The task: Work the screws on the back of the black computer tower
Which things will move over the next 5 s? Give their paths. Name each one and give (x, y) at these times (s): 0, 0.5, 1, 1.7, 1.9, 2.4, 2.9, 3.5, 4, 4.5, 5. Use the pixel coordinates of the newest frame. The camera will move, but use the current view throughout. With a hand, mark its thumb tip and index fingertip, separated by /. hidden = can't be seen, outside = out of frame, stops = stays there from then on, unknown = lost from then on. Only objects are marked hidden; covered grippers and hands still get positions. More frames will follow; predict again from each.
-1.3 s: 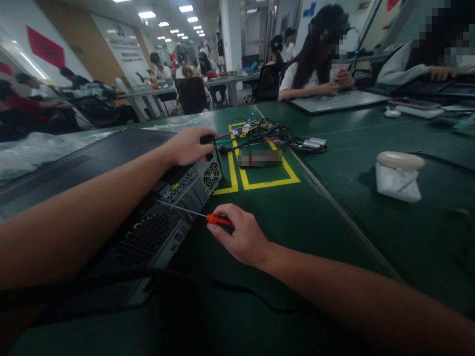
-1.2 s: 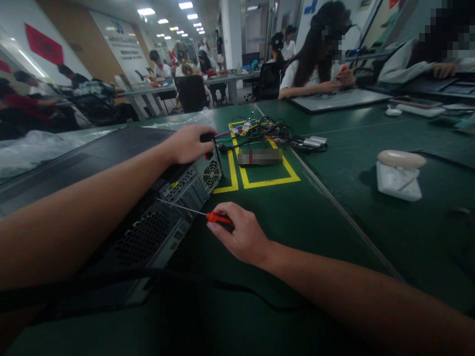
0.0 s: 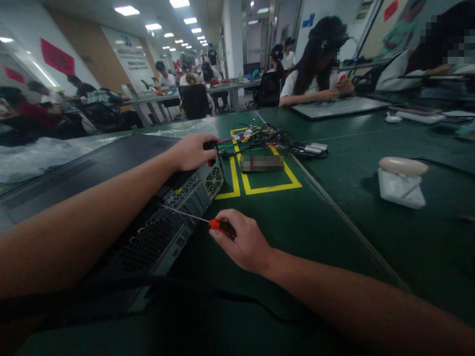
left hand: (215, 153)/(221, 144) (215, 153)/(220, 143) (216, 154)/(221, 144) (216, 153)/(221, 143) (216, 154)/(221, 144) (216, 153)/(221, 143) (216, 153)/(222, 143) (222, 158)/(216, 150) (225, 161)/(220, 156) (227, 155)/(225, 149) (224, 149)/(219, 154)

